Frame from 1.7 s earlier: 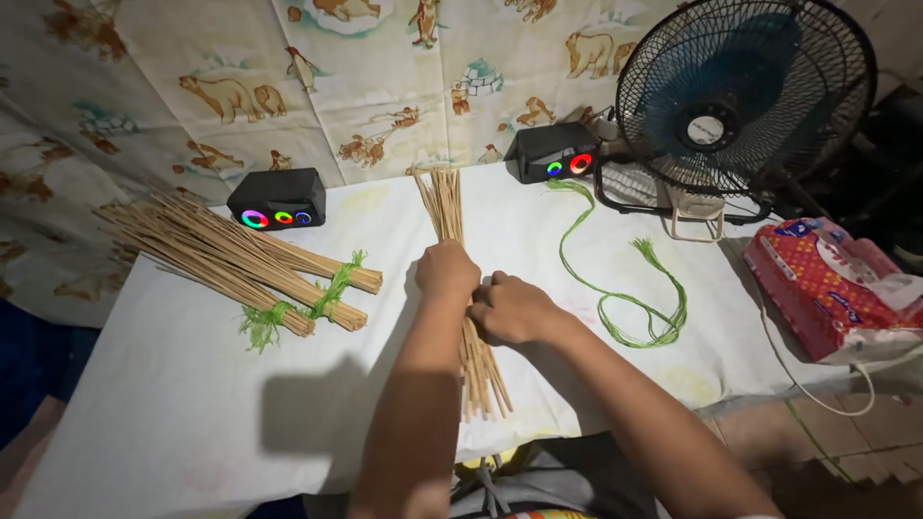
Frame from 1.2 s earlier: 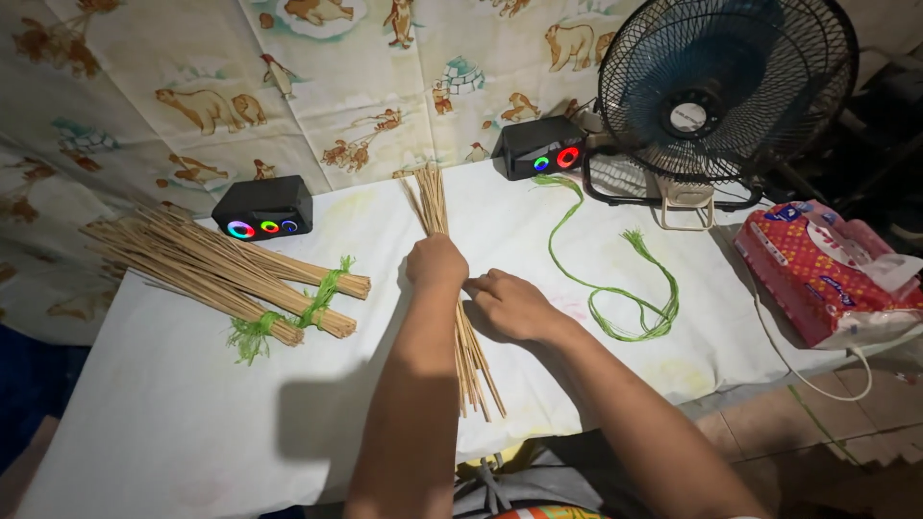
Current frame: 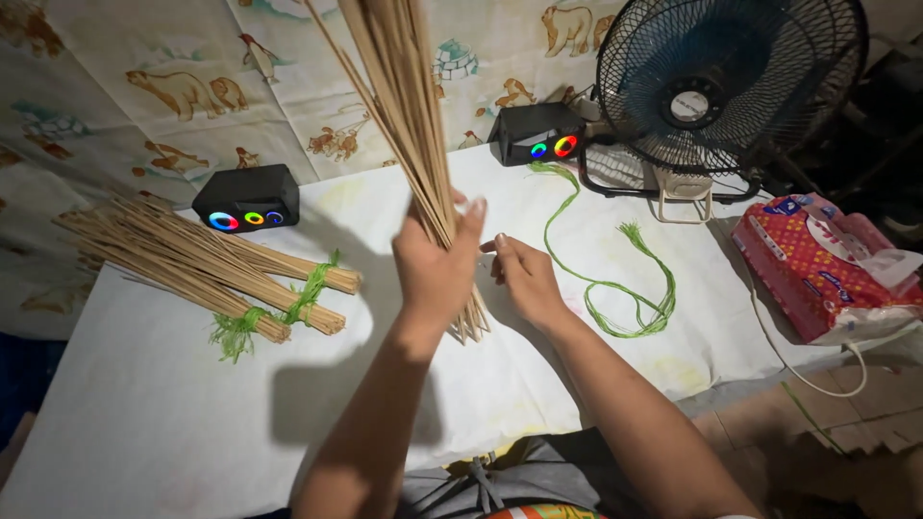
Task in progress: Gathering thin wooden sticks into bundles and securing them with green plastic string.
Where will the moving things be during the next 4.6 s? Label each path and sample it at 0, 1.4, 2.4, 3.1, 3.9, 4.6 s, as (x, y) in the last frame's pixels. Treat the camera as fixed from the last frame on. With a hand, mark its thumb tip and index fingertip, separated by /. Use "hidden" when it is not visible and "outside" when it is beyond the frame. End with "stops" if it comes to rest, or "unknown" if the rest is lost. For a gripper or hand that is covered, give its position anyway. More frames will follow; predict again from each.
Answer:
bundle of thin wooden sticks: (418, 159) (432, 200) (344, 176) (476, 177) (463, 170) (455, 168)
green plastic string: (623, 294) (603, 324) (613, 264) (580, 258) (560, 247) (547, 269)
left hand: (474, 204)/(458, 205) (465, 234)/(481, 254) (422, 226)/(426, 226) (494, 261)/(491, 264) (493, 265)/(485, 264) (474, 253)/(477, 243)
right hand: (504, 234)/(482, 252) (501, 267)/(495, 262) (480, 255)/(475, 223) (443, 250)/(447, 199) (439, 208)/(445, 204) (412, 202)/(428, 214)

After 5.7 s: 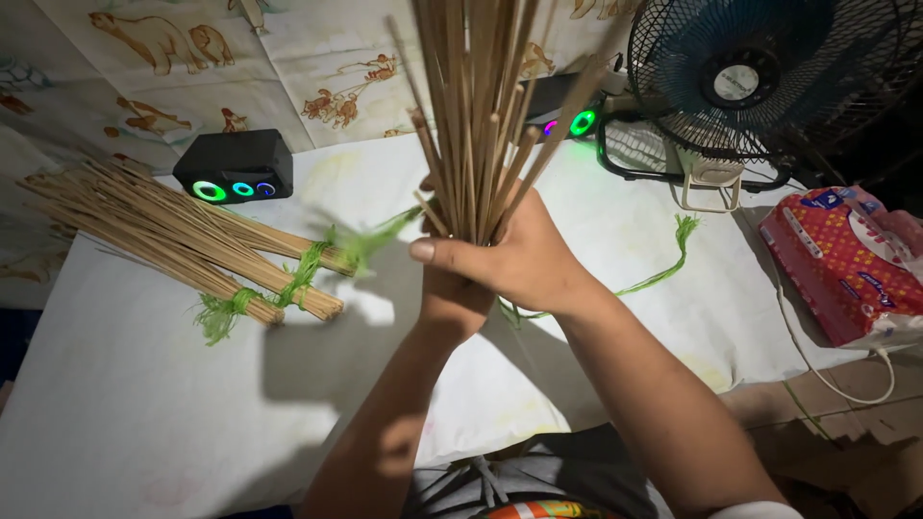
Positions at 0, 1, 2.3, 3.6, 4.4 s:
bundle of thin wooden sticks: (467, 166) (495, 148) (396, 169) (442, 167) (443, 168)
green plastic string: (534, 316) (529, 319) (591, 308) (512, 362) (496, 355)
left hand: (446, 283)/(450, 279) (501, 250)/(504, 251) (472, 221)/(476, 218) (489, 195)/(482, 244) (499, 205)/(497, 200)
right hand: (418, 249)/(428, 186) (439, 196)/(439, 169) (469, 320)/(468, 276) (437, 299)/(424, 265) (414, 284)/(419, 260)

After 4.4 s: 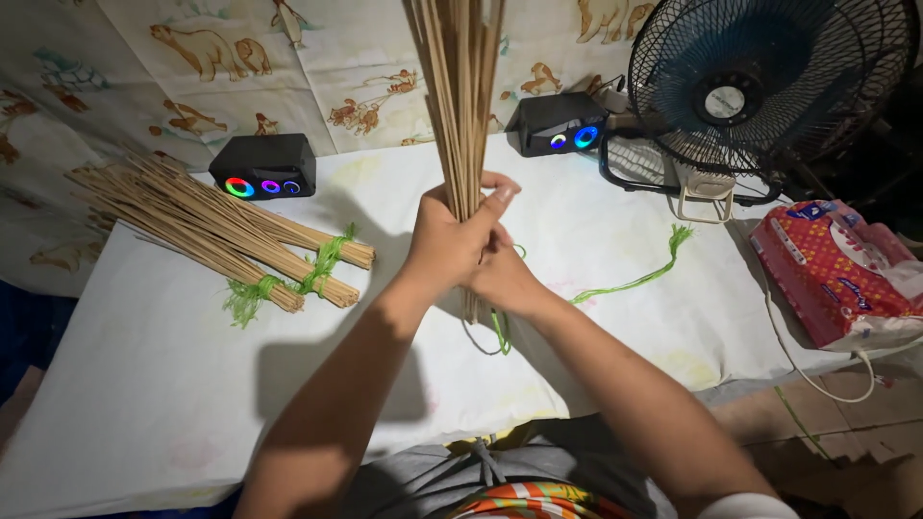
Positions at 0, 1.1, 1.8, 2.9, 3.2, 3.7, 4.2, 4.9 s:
bundle of thin wooden sticks: (461, 159) (340, 144) (340, 250) (369, 278) (369, 281) (362, 283) (347, 295) (349, 299)
green plastic string: (502, 332) (509, 334) (520, 312) (513, 262) (510, 262) (507, 260) (502, 264) (513, 269)
left hand: (510, 190)/(508, 187) (448, 174)/(410, 166) (450, 253)/(453, 266) (469, 288)/(463, 306) (468, 289)/(464, 308) (460, 280)/(464, 304) (454, 270)/(448, 308) (466, 281)/(480, 276)
right hand: (430, 264)/(435, 244) (472, 281)/(477, 278) (518, 288)/(513, 248) (517, 260)/(501, 243) (508, 270)/(500, 249) (520, 264)/(501, 242) (519, 249)/(509, 235) (517, 265)/(506, 251)

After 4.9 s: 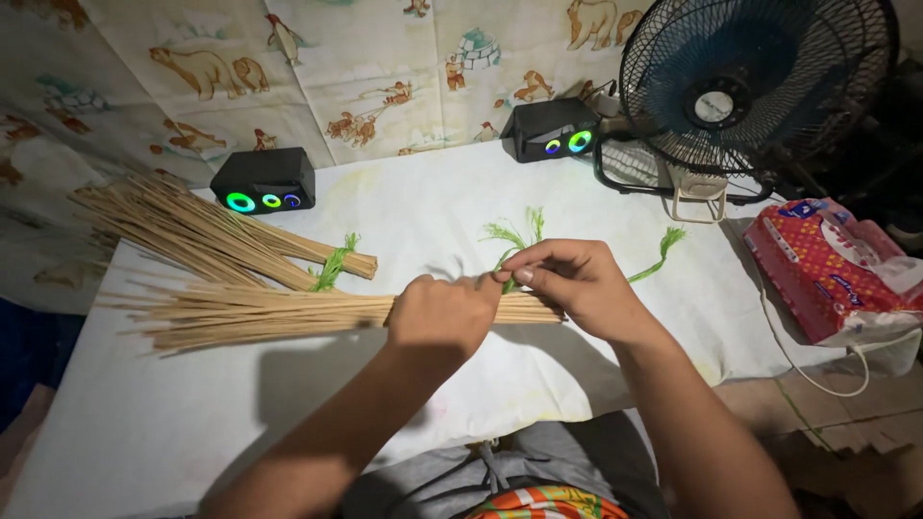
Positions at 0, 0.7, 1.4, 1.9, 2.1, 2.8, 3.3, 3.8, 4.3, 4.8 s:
bundle of thin wooden sticks: (350, 311) (330, 304) (362, 284) (380, 309) (364, 302) (297, 267) (306, 282) (286, 286) (246, 263) (217, 272)
green plastic string: (511, 277) (531, 298) (499, 255) (486, 254) (492, 261) (481, 275) (487, 292) (485, 278) (462, 289) (412, 262)
left hand: (465, 290)/(478, 284) (458, 269)/(459, 306) (515, 263)/(477, 243) (489, 299)/(511, 253) (479, 285)/(475, 284) (455, 258)/(448, 283) (473, 274)/(464, 312) (408, 245)/(415, 238) (421, 283)/(429, 293) (374, 251)/(383, 264)
right hand: (514, 274)/(502, 260) (569, 295)/(535, 267) (509, 265)/(494, 266) (506, 283)/(504, 311) (504, 306)/(499, 300) (533, 312)/(527, 314) (543, 324)/(536, 321) (537, 376)/(530, 365) (563, 277)/(558, 291) (594, 401)/(560, 359)

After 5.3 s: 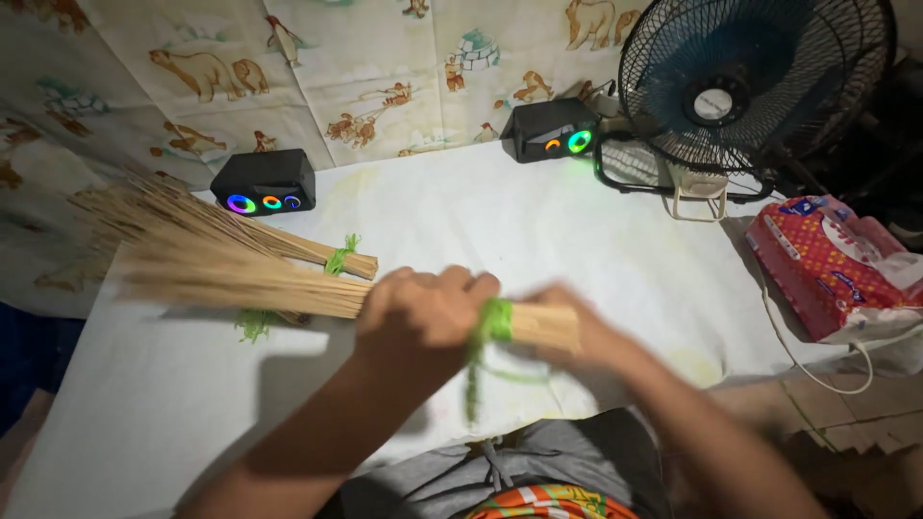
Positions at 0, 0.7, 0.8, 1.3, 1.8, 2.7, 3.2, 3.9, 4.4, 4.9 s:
bundle of thin wooden sticks: (346, 298) (335, 314) (326, 312) (305, 315) (290, 328) (472, 339) (453, 312) (450, 346) (448, 350) (454, 346)
green plastic string: (496, 320) (493, 311) (492, 326) (491, 320) (488, 314) (498, 221) (467, 224) (462, 234) (462, 234) (471, 227)
left hand: (470, 285)/(471, 298) (463, 274)/(467, 290) (466, 318)/(463, 297) (455, 297)/(465, 281) (449, 288)/(464, 282) (514, 221)/(521, 227) (451, 214)/(457, 220) (475, 223)/(477, 217) (484, 225)/(471, 218) (450, 204)/(465, 237)
right hand: (515, 350)/(509, 348) (513, 439)/(517, 430) (572, 465)/(553, 423) (570, 429)/(558, 400) (529, 428)/(538, 425) (526, 215)/(534, 245) (488, 204)/(484, 224) (474, 227)/(465, 225) (467, 237)/(465, 243) (465, 234)/(464, 240)

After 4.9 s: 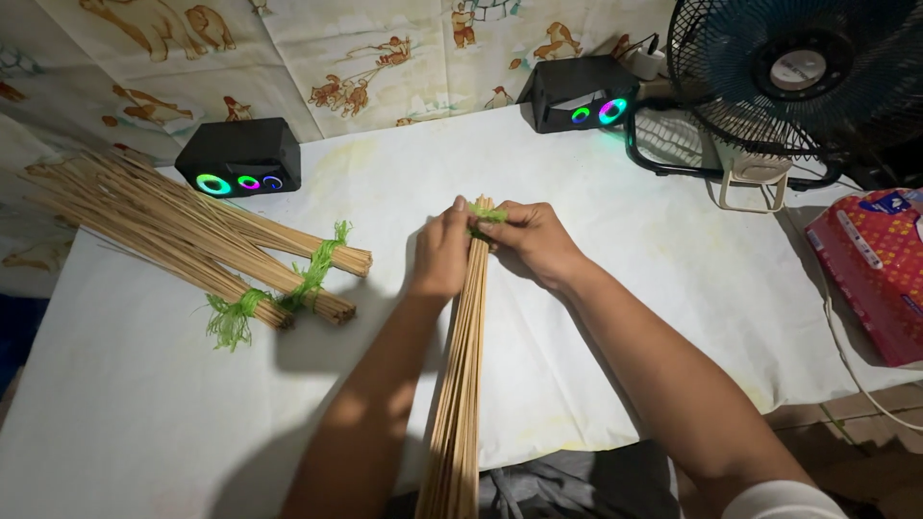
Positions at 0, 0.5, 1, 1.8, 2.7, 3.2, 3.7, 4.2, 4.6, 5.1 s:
bundle of thin wooden sticks: (461, 360) (466, 362) (470, 364) (463, 359) (464, 359) (470, 356) (481, 356) (506, 296) (446, 190) (281, 171)
green plastic string: (482, 219) (488, 223) (496, 224) (478, 231) (464, 219) (471, 216) (474, 214) (566, 139) (585, 157) (390, 249)
left hand: (458, 194)/(475, 230) (491, 242)/(487, 233) (492, 230)/(494, 222) (463, 223)/(471, 235) (449, 220)/(459, 194) (458, 216)/(463, 194) (462, 222)/(469, 193) (452, 231)/(452, 192) (519, 247)/(483, 225) (317, 177)/(276, 181)
right hand: (474, 227)/(474, 235) (480, 205)/(484, 213) (495, 204)/(495, 212) (474, 243)/(468, 217) (483, 229)/(492, 243) (501, 227)/(516, 226) (496, 249)/(468, 226) (569, 183)/(564, 161) (571, 181)/(576, 150) (505, 213)/(519, 158)

